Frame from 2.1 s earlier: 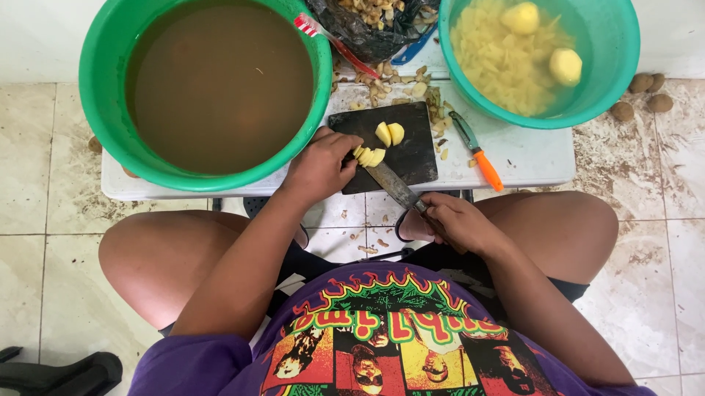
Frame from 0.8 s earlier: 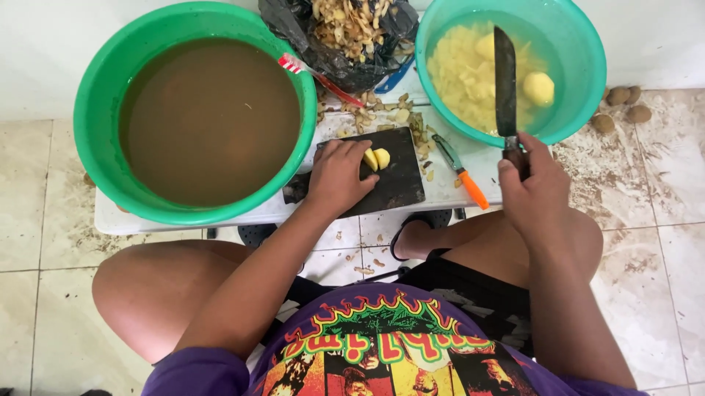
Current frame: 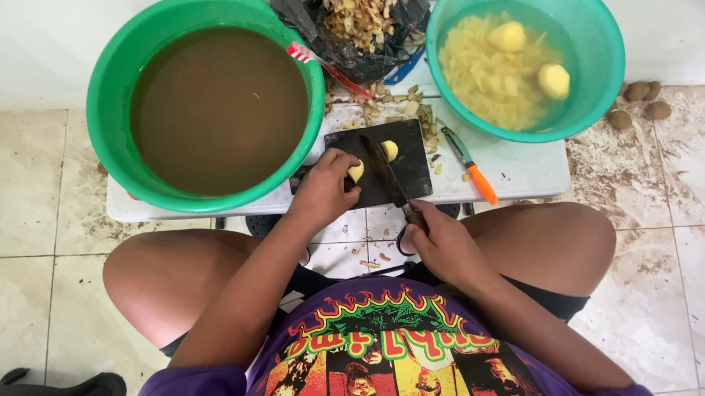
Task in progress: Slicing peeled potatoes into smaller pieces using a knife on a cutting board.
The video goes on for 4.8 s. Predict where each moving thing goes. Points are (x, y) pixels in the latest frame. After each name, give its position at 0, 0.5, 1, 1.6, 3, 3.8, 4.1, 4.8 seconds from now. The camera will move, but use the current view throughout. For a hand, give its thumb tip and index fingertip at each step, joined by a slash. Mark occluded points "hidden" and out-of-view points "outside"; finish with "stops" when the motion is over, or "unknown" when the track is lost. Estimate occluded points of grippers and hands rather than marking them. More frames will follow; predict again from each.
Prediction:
large dark-bladed kitchen knife: (392, 185) (392, 183) (390, 183) (388, 187) (395, 209) (404, 202) (395, 203) (394, 208)
left hand: (355, 194)/(356, 166) (367, 175)/(357, 168) (365, 175)/(359, 169) (359, 173)/(357, 167) (364, 179)/(367, 161) (362, 173)/(357, 166) stops
right hand: (412, 227)/(412, 203) (409, 225)/(411, 199) (406, 229)/(406, 199) (408, 229)/(406, 205) (415, 243)/(413, 221) (428, 247)/(426, 223) (419, 246)/(416, 223) (415, 248)/(413, 226)

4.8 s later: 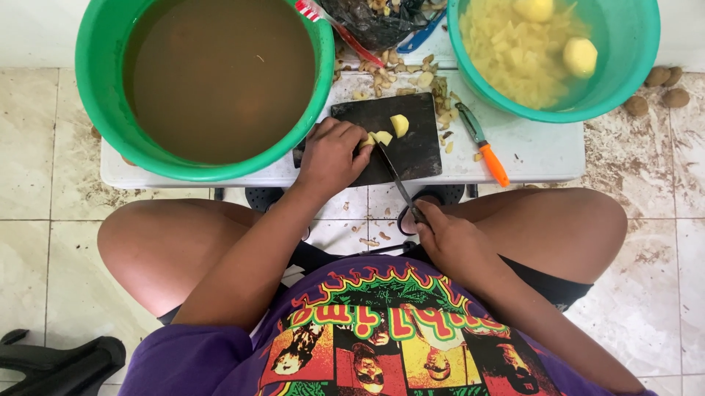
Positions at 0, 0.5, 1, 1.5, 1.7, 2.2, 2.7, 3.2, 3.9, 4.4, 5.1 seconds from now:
right hand: (420, 227)/(419, 204) (433, 235)/(431, 214) (424, 224)/(422, 203) (424, 224)/(422, 204) (423, 226)/(422, 204) (418, 223)/(416, 202) (425, 233)/(425, 213) (425, 226)/(424, 206) (413, 226)/(416, 207) (420, 227)/(420, 209) (421, 226)/(420, 205)

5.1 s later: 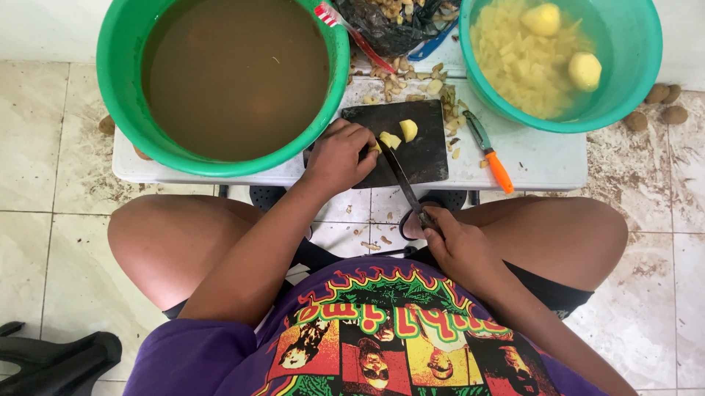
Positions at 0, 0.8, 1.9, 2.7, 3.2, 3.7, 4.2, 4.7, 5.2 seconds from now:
right hand: (428, 231)/(426, 211) (421, 232)/(423, 213) (426, 228)/(423, 210) (421, 226)/(419, 209) (432, 240)/(433, 224) (429, 231)/(428, 213) (425, 230)/(424, 213) stops

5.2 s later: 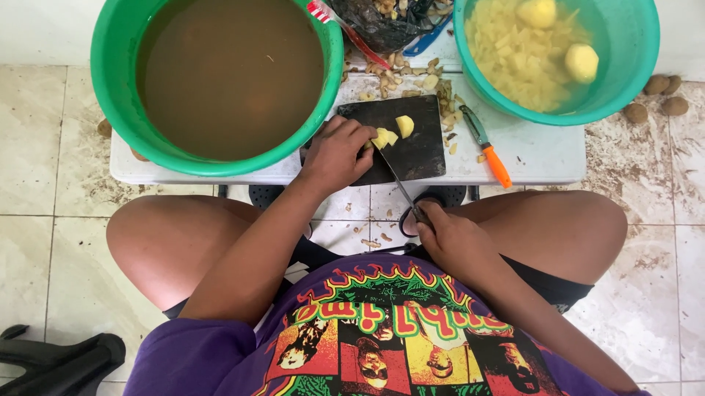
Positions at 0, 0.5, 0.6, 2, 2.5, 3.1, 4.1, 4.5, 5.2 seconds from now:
left hand: (368, 149)/(372, 136) (370, 150)/(374, 139) (369, 149)/(372, 134) (367, 147)/(364, 146) stops
right hand: (421, 227)/(422, 207) (431, 234)/(432, 215) (437, 235)/(437, 218) (415, 221)/(414, 207) (425, 230)/(424, 214) (421, 224)/(418, 208) (422, 227)/(421, 212) (420, 226)/(419, 210) (415, 222)/(414, 210)

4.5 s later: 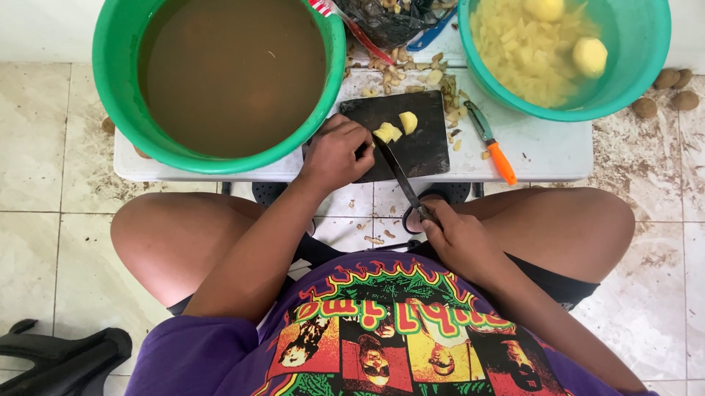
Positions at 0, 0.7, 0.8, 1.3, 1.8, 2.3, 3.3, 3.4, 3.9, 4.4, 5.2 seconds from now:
large dark-bladed kitchen knife: (404, 185) (401, 187) (400, 187) (411, 195) (418, 180) (402, 182) (403, 182) (402, 182) (402, 182) (400, 183) (404, 189)
right hand: (423, 223)/(422, 207) (418, 219)/(417, 206) (417, 216)/(416, 205) (434, 229)/(427, 213) (440, 220)/(439, 203) (426, 219)/(420, 201) (424, 218)/(421, 203) (423, 218)/(420, 203) (422, 219)/(421, 203) stops

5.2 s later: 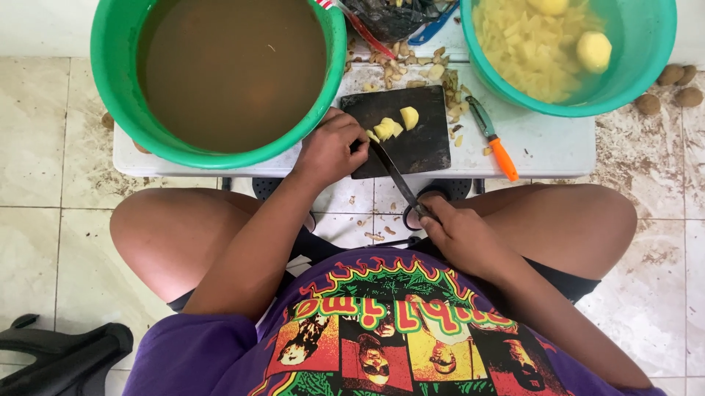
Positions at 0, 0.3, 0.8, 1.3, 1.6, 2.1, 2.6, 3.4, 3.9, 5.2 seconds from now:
large dark-bladed kitchen knife: (403, 187) (417, 192) (418, 182) (434, 177) (446, 184) (446, 183) (426, 171) (421, 168) (434, 154) (611, 81)
bunch of potato slices: (387, 130) (387, 130) (387, 130) (387, 130) (387, 130) (387, 130) (385, 132) (386, 130) (411, 112) hidden
left hand: (363, 141)/(360, 143) (363, 139)/(361, 141) (372, 152)/(385, 132) (375, 141)/(375, 141) (369, 144)/(368, 136) (366, 148)/(364, 135) (371, 143)/(376, 128) (370, 142)/(378, 126) (360, 146)/(364, 129) (413, 182)/(418, 179)
right hand: (423, 219)/(421, 207) (443, 228)/(438, 211) (440, 225)/(442, 199) (454, 225)/(457, 194) (457, 231)/(466, 206) (467, 215)/(464, 202) (450, 199)/(444, 186) (445, 190)/(439, 180) (461, 189)/(452, 176) (577, 150)/(600, 121)

